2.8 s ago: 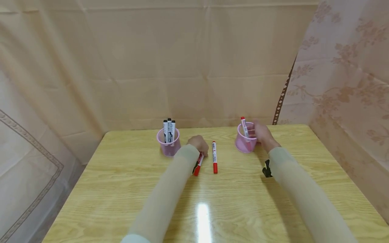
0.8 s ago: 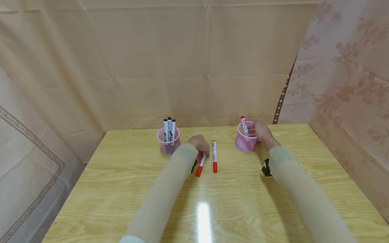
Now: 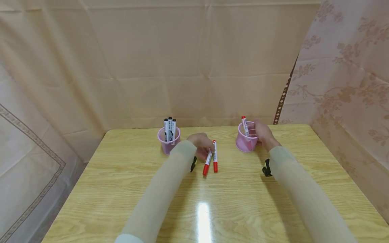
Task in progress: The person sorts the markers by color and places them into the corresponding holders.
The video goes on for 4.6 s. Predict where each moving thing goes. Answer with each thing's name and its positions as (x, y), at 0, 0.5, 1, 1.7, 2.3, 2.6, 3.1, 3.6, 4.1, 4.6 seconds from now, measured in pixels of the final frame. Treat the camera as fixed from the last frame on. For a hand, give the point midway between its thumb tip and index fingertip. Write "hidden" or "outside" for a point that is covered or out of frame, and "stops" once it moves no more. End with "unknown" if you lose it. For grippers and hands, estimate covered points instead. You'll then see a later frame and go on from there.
white marker with red cap: (208, 161) (209, 160) (212, 156) (225, 152) (228, 150) (232, 146) (236, 138) (240, 127) (241, 124) (240, 123)
left hand: (214, 152) (215, 151) (218, 148) (230, 142) (233, 139) (237, 135) (240, 127) (241, 116) (241, 111) (240, 108)

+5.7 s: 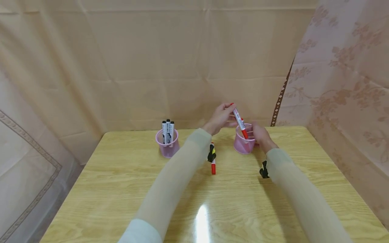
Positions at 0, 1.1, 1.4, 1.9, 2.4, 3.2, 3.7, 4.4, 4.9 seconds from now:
white marker with red cap: (239, 122) (240, 124) (240, 126) (241, 128) (241, 129) (244, 131) stops
left hand: (236, 106) (238, 110) (239, 113) (242, 116) (242, 117) (246, 121) stops

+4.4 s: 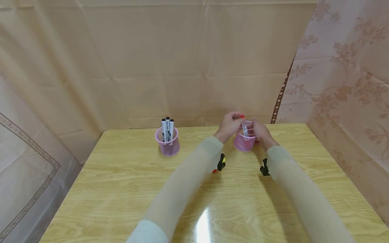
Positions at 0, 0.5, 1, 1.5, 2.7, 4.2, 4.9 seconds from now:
left hand: (245, 118) (247, 120) (246, 120) (245, 120) (245, 120) (241, 120) (237, 119)

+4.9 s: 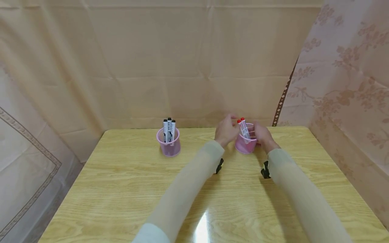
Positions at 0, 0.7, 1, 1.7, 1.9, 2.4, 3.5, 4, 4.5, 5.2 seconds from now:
left hand: (238, 121) (222, 135) (218, 144) (216, 154) stops

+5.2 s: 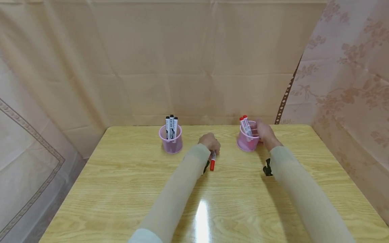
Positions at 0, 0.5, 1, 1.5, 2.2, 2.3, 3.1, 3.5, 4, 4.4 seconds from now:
white marker with red cap: (214, 156) (214, 156) (213, 156) (215, 153) (226, 142) (226, 144) (234, 140) (237, 137) (238, 130) (240, 123)
left hand: (217, 151) (217, 151) (217, 151) (217, 147) (228, 135) (228, 134) (234, 125) (237, 122) (237, 116) (235, 107)

